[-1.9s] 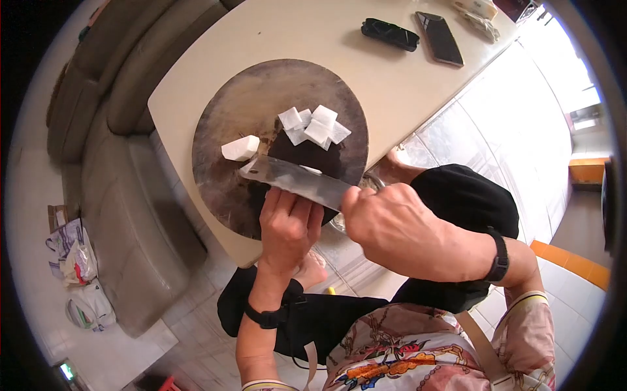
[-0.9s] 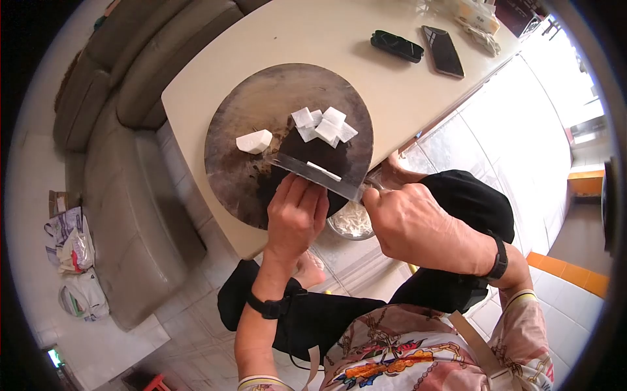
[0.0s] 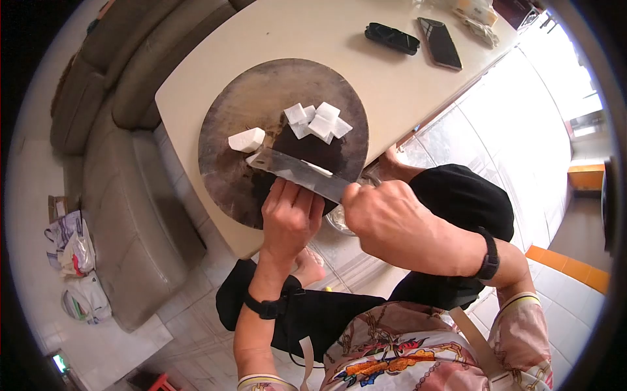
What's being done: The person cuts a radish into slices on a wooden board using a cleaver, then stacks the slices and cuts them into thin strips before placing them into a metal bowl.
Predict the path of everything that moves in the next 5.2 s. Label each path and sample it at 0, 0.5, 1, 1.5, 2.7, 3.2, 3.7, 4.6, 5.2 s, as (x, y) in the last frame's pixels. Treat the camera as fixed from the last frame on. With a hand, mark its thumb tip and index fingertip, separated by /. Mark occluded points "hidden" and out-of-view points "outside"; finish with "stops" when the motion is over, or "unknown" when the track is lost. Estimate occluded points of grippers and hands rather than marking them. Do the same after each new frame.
steel cleaver: (300, 173) (309, 178) (307, 168) (293, 171) (306, 176) (301, 167) (285, 171) (308, 165) (310, 163)
right hand: (375, 216)/(372, 209) (383, 224)/(384, 217) (378, 216)/(380, 208) (364, 215)/(364, 208) (379, 222)/(380, 213) (368, 211)/(370, 203) (353, 212)/(352, 205) (369, 204)/(369, 198) (374, 215)/(381, 211)

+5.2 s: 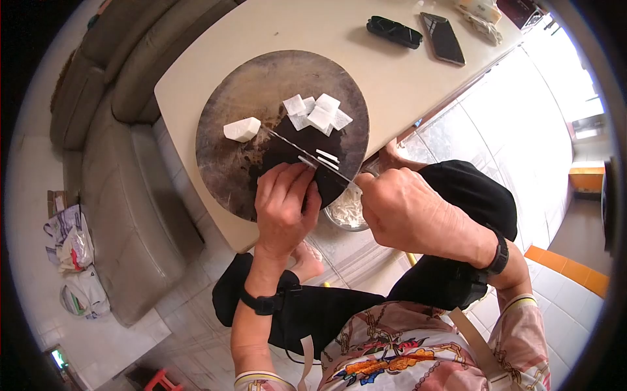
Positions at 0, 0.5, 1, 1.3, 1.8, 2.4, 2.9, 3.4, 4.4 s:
steel cleaver: (309, 154) (305, 148) (305, 158) (306, 156) (309, 153) (312, 151) (303, 156) (302, 177) (288, 167)
left hand: (309, 185)/(311, 171) (310, 185)/(311, 171) (310, 185)/(310, 170) (311, 185)/(311, 170) (310, 185)/(311, 171) (310, 185)/(309, 171) (309, 185)/(309, 173) (308, 189)/(306, 183) (307, 193)/(306, 184)
right hand: (374, 209)/(380, 205) (359, 202)/(366, 199) (373, 210)/(377, 202) (374, 212)/(383, 206) (365, 197)/(375, 195) (374, 207)/(381, 203) (371, 210)/(380, 207) (380, 222)/(376, 211) (358, 214)/(357, 205)

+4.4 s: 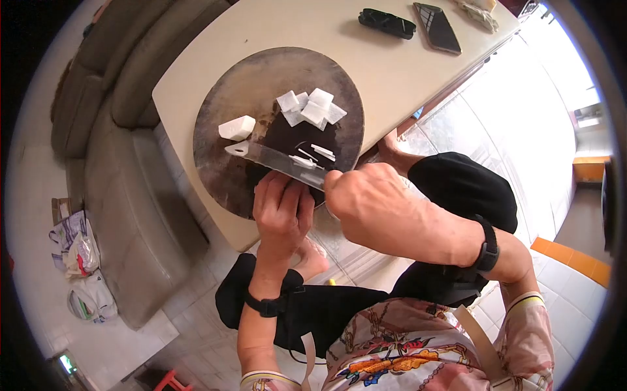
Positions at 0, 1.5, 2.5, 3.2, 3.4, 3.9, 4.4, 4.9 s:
steel cleaver: (280, 163) (267, 173) (267, 172) (280, 186) (264, 177) (268, 178) (282, 174) (270, 160)
right hand: (353, 208)/(352, 199) (340, 217)/(338, 208) (339, 216)/(336, 207) (350, 232)/(349, 224) (337, 219)/(336, 210) (339, 214)/(340, 207) (354, 208)/(356, 204) (336, 201)/(340, 193)

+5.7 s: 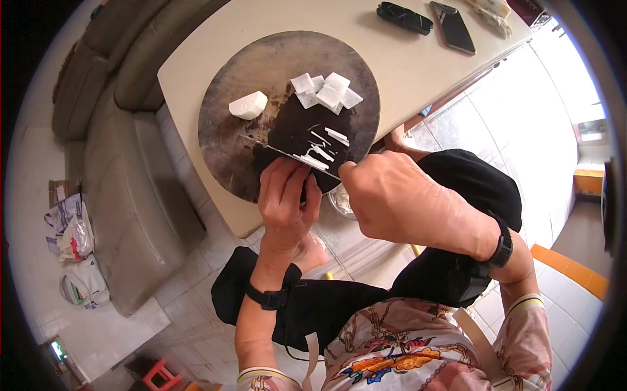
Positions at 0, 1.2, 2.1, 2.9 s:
steel cleaver: (292, 157) (270, 159) (265, 164) (267, 169)
left hand: (308, 177)/(305, 165) (306, 182)/(304, 174) (303, 183)/(301, 175) (303, 187)/(299, 179)
right hand: (362, 200)/(364, 193) (343, 201)/(345, 192) (334, 207)/(333, 201) (345, 203)/(343, 196)

